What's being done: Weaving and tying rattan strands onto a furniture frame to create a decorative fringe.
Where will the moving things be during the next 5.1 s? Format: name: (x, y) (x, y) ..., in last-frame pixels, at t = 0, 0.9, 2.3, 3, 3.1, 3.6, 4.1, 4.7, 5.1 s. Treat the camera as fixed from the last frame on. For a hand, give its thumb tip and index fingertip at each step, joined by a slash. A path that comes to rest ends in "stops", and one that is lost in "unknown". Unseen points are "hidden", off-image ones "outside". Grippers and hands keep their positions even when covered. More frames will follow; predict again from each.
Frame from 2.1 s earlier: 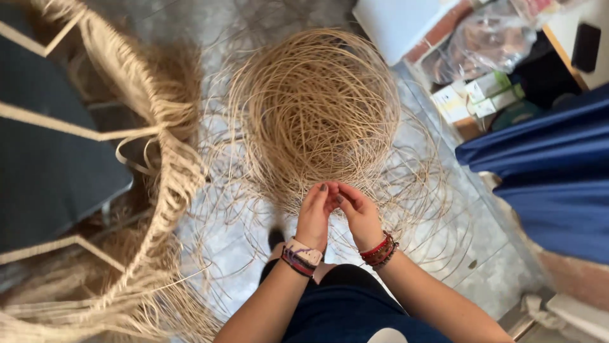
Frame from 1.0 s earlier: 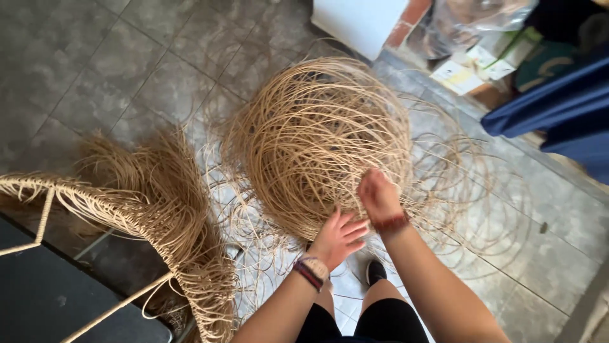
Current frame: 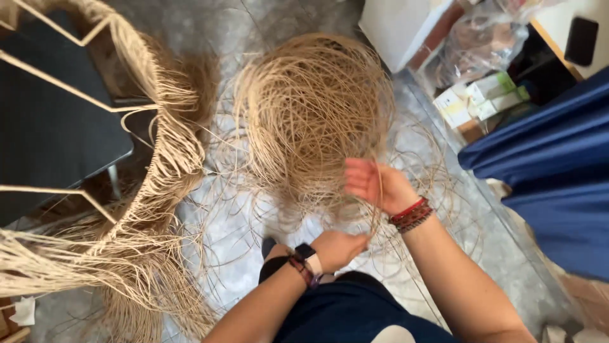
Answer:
long tan rattan strand: (377, 210) (355, 223) (368, 235) (369, 220) (371, 221) (380, 210) (361, 229) (361, 192) (341, 225)
left hand: (362, 242)/(366, 237) (338, 266)/(332, 266) (357, 266)/(357, 266) (345, 233)/(358, 214) (326, 196)/(342, 184) (336, 208)/(352, 196) (337, 191)/(352, 183) (363, 252)/(370, 240) (260, 162)/(269, 167)
right hand: (369, 161)/(347, 161) (380, 189)/(356, 187) (387, 197)/(369, 197) (381, 224)/(373, 239) (379, 240)/(374, 254) (381, 235)/(367, 240) (372, 242)/(365, 254) (373, 193)/(361, 204) (369, 235)/(374, 253)

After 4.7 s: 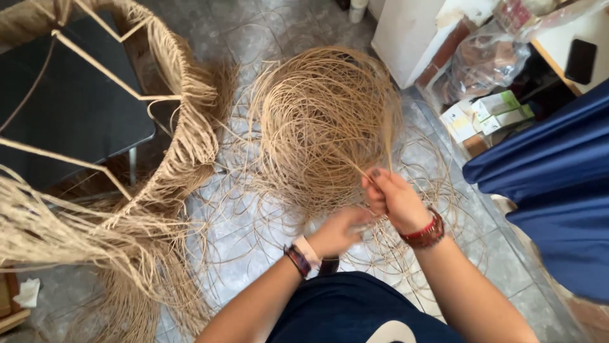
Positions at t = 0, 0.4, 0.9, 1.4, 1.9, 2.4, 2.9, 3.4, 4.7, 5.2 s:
long tan rattan strand: (364, 173) (343, 199) (361, 183) (348, 185) (328, 193) (231, 220) (128, 224) (72, 227) (59, 165) (32, 188)
left hand: (362, 232)/(369, 221) (273, 131)/(281, 134) (356, 178)/(374, 163) (322, 169)/(337, 176) (290, 218)/(291, 213) (219, 239)/(215, 248) (108, 256)/(115, 253) (68, 262)/(60, 266) (56, 178)/(51, 177) (1, 238)/(8, 230)
right hand: (374, 175)/(363, 184) (369, 215)/(373, 232) (362, 205)/(359, 225) (378, 201)/(371, 213) (370, 190)/(364, 187) (252, 213)/(259, 212) (153, 210)/(168, 212) (85, 204)/(101, 204) (72, 148)/(69, 160) (68, 138)/(63, 152)

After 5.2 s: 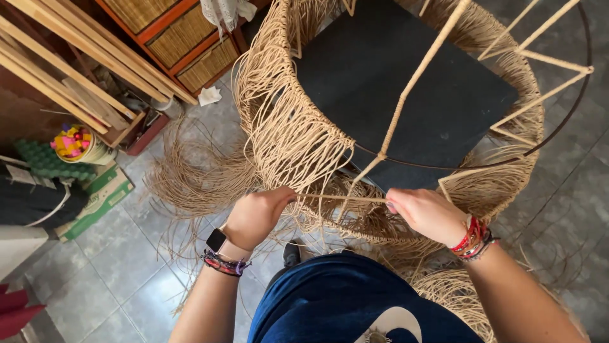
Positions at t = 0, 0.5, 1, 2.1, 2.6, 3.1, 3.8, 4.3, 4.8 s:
long tan rattan strand: (341, 197) (362, 153) (361, 170) (361, 172) (357, 183) (350, 189) (348, 193) (349, 204) (350, 198)
left hand: (290, 202)/(296, 197) (360, 194)/(371, 180) (358, 190)/(358, 194) (361, 192)/(359, 183) (350, 204)/(359, 199) (365, 221)/(364, 232) (357, 212)/(358, 224) (361, 239)/(366, 249) (356, 231)/(356, 245)
right hand: (402, 207)/(383, 201) (394, 137)/(383, 130) (364, 176)/(372, 148) (369, 185)/(362, 179) (362, 179)/(362, 179) (359, 171)/(357, 173) (360, 172)/(356, 176) (363, 176)/(359, 176) (361, 182)/(358, 175)

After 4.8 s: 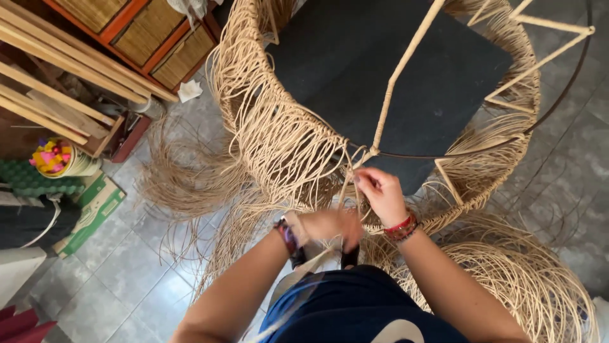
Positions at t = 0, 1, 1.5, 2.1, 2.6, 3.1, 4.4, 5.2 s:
long tan rattan strand: (346, 195) (348, 184) (344, 179) (340, 169) (349, 157) (348, 167) hidden hidden
left hand: (355, 228)/(356, 241) (345, 225)/(342, 236) (336, 241)/(335, 248) (338, 161)/(343, 159) (353, 117)/(352, 118) (344, 125)/(350, 127) (451, 286)/(460, 287) (486, 333)/(496, 336)
right hand: (356, 178)/(352, 171) (355, 177)/(352, 170) (354, 178)/(349, 173) (340, 172)/(335, 168) (355, 184)/(344, 179) (350, 192)/(340, 194) (448, 287)/(458, 273) (471, 325)/(475, 320)

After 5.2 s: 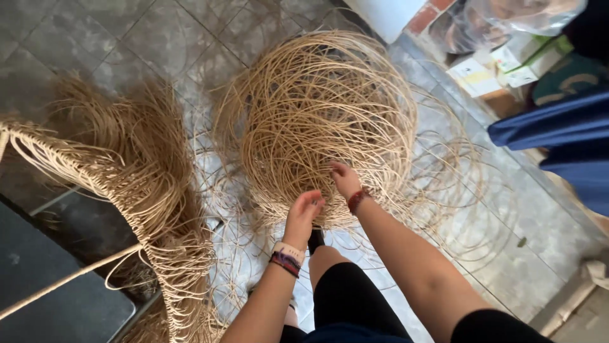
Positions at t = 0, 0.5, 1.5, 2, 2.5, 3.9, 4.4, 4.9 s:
long tan rattan strand: hidden (305, 166) (388, 319) outside outside outside outside outside
left hand: (314, 206)/(319, 193) (293, 221)/(298, 208) (398, 320)/(400, 312) (339, 314)/(357, 313) outside outside outside (465, 332)/(480, 314)
right hand: (330, 174)/(327, 165) (307, 171)/(300, 159) outside/(397, 337) outside outside (512, 304)/(474, 305) (513, 303)/(462, 308) outside

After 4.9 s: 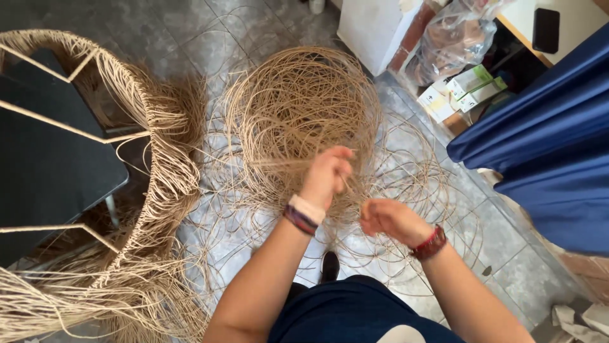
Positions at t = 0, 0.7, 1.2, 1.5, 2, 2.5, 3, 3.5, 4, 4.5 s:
long tan rattan strand: (360, 186) (345, 152) (345, 127) (347, 133) (341, 137) (365, 168) (358, 198) (372, 248) (364, 256) (294, 250)
left hand: (342, 167)/(352, 155) (326, 142)/(328, 139) (338, 129)/(338, 133) (307, 87)/(308, 88) (329, 144)/(343, 124) (345, 203)/(348, 201) (350, 181)/(358, 145) (365, 213)/(378, 204) (361, 254)/(336, 208) (264, 289)/(240, 253)
right hand: (371, 203)/(359, 210) (368, 161)/(360, 173) (350, 129)/(347, 131) (389, 173)/(382, 189) (361, 144)/(349, 151) (389, 144)/(377, 136) (364, 224)/(346, 226) (377, 258)/(375, 273) (382, 251)/(388, 253) (343, 238)/(345, 230)

